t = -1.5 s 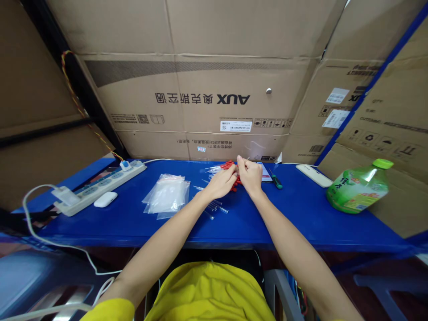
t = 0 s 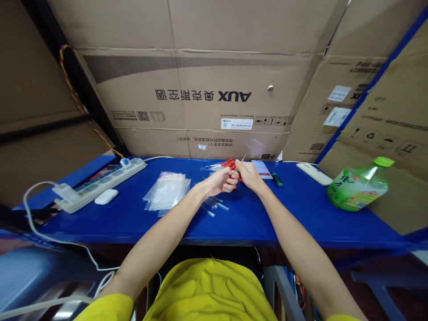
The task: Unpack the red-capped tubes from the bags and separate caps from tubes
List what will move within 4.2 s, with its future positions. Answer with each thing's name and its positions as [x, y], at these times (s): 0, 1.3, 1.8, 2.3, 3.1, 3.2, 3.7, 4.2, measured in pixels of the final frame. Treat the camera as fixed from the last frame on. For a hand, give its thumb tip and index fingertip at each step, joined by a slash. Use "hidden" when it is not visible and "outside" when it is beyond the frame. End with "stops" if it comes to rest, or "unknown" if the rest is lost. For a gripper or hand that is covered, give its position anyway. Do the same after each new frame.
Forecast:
clear tube with red cap: [237, 165] [242, 168] [246, 163] [240, 166] [226, 163] [226, 162] [223, 161] [226, 170]
left hand: [236, 174]/[231, 177] [244, 169]/[237, 179] [240, 167]/[234, 177] [239, 169]/[233, 178] [229, 159]/[221, 168] [228, 158]/[220, 167] [216, 152]/[210, 163] [227, 163]/[218, 173]
right hand: [235, 160]/[241, 174] [241, 154]/[246, 166] [255, 151]/[249, 166] [243, 157]/[244, 163] [228, 162]/[228, 167] [227, 163]/[227, 167] [228, 169]/[229, 171] [224, 169]/[223, 168]

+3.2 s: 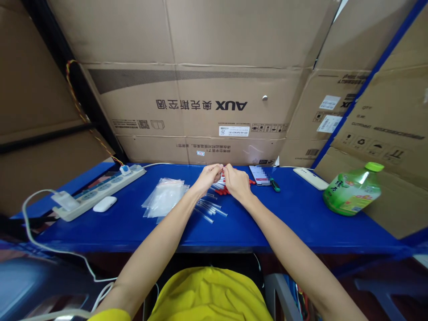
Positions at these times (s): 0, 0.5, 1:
left hand: [225, 165]/[218, 174] [214, 159]/[208, 170] [224, 170]/[216, 180]

